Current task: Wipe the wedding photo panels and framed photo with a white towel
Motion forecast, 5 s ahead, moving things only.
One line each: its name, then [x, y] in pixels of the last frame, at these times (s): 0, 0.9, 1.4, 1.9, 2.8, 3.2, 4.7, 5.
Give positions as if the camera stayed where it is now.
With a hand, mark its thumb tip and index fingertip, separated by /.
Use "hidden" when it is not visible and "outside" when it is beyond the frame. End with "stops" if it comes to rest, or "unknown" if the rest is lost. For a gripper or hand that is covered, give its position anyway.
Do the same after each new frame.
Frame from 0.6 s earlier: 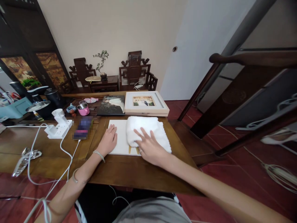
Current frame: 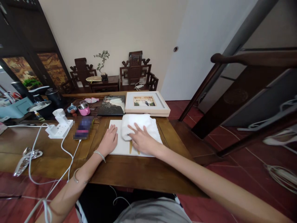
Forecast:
white towel: [139, 128] [136, 130] [129, 141] [132, 121] [160, 143] [151, 124] [143, 149] [135, 131]
left hand: [117, 134]/[119, 128] [117, 133]/[119, 128] [107, 123]/[111, 121] [116, 133]/[120, 129] stops
right hand: [135, 142]/[128, 137] [130, 145]/[125, 140] [122, 160]/[118, 154] [128, 130]/[124, 130] [164, 161]/[156, 162] [150, 135]/[145, 135] [140, 175]/[135, 170] [129, 146]/[125, 142]

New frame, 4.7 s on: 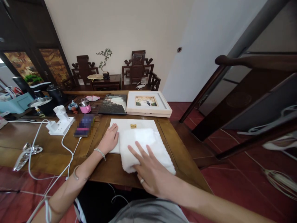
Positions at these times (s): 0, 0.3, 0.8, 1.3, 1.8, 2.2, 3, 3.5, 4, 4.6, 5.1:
white towel: [143, 149] [136, 131] [138, 143] [136, 126] [134, 145] [133, 120] [161, 143] [148, 124] [141, 143] [156, 128] [158, 134]
left hand: [118, 133]/[120, 128] [117, 132]/[120, 127] [118, 134]/[121, 126] [116, 130]/[118, 124] [111, 124]/[113, 120] [117, 132]/[122, 129] [117, 133]/[118, 127] [117, 132]/[119, 127] [114, 132]/[118, 126] [117, 132]/[119, 126] [117, 132]/[119, 127]
right hand: [140, 174]/[134, 169] [130, 146]/[125, 141] [131, 165]/[126, 157] [128, 140]/[125, 136] [133, 164]/[126, 163] [128, 126]/[124, 127] [161, 162]/[154, 162] [139, 134]/[134, 132] [144, 164]/[137, 164] [154, 142]/[149, 141] [157, 146]/[151, 147]

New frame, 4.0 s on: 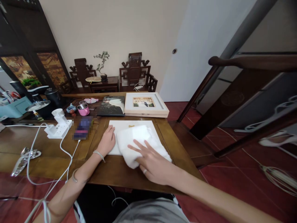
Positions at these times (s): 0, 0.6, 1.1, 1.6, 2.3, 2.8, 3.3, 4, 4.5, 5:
white towel: [139, 144] [154, 128] [156, 134] [157, 140] [136, 123] [138, 143] [125, 134] [127, 120] [162, 132] [162, 136]
white wedding photo panel with gold stand: [135, 138] [135, 138] [135, 138] [135, 138] [135, 138] [135, 138] [135, 138] [135, 138] [135, 138] [128, 136]
right hand: [143, 165]/[136, 165] [152, 142]/[147, 142] [155, 146]/[150, 148] [157, 155]/[151, 157] [128, 134]/[125, 131] [128, 164]/[125, 157] [121, 151]/[117, 146] [121, 127]/[118, 127] [161, 145]/[155, 147] [159, 151]/[154, 152]

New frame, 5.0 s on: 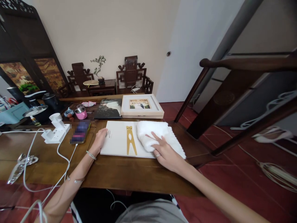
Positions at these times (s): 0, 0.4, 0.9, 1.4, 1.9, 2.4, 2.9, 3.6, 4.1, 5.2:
white towel: [158, 137] [154, 138] [154, 143] stops
white wedding photo panel with gold stand: [124, 138] [116, 136] [96, 129] [114, 124] [97, 130] [94, 104] [100, 106] [102, 105] [104, 106] hidden
dark wedding photo panel: [109, 108] [109, 108] [109, 108] [109, 108] [109, 108] [109, 108] [109, 108] [103, 118] [96, 126] [103, 148]
right hand: [156, 152]/[151, 154] [152, 155]/[149, 157] [115, 159]/[112, 131] [127, 121]/[128, 116] [115, 120]/[114, 123] [108, 111]/[97, 106] [112, 109]/[103, 105] [112, 110]/[104, 106] [112, 109]/[106, 106] unknown

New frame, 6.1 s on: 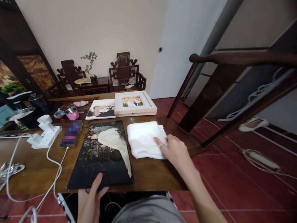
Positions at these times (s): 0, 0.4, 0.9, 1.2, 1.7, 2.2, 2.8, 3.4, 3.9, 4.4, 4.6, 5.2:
white towel: [147, 139] [149, 138] [148, 138] [148, 138] [150, 136] [157, 143] [167, 122] [155, 134] [148, 138] [153, 115] [147, 132] [142, 124]
dark wedding photo panel: [103, 152] [103, 153] [102, 152] [103, 152] [103, 153] [112, 165] [116, 151] [121, 145] [124, 140] stops
left hand: [99, 175]/[90, 166] [100, 175]/[89, 164] [100, 175]/[89, 165] [99, 175]/[89, 165] [98, 178]/[87, 167] [98, 179]/[91, 166] [93, 149]/[91, 142] unknown
right hand: [157, 138]/[163, 141] [166, 138]/[165, 142] [146, 136]/[145, 124] [137, 136]/[139, 124] [146, 147]/[131, 135] [161, 130]/[162, 123] [181, 128]/[173, 117] [162, 136]/[156, 125] [160, 143]/[147, 147] [168, 128]/[155, 125] [156, 140]/[143, 142] [153, 135]/[137, 135]

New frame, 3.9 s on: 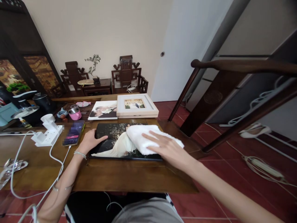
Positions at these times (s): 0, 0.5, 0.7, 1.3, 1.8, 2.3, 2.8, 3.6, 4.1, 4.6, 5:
white towel: [149, 139] [155, 117] [148, 133] [144, 126] [154, 148] [143, 127] [149, 140] [148, 147] [141, 127] [144, 149] [136, 124]
left hand: [108, 136]/[102, 132] [107, 137]/[99, 131] [106, 138]/[105, 131] [105, 140]/[106, 133] [105, 139]/[107, 132] [103, 138]/[103, 131] stops
right hand: [161, 145]/[149, 148] [170, 130]/[157, 127] [158, 142]/[144, 143] [155, 136]/[139, 136] [164, 162]/[151, 166] [155, 138]/[136, 136] [163, 154]/[142, 154] [163, 164]/[144, 165] [150, 138]/[132, 135] [157, 167]/[137, 166] [142, 133]/[126, 131]

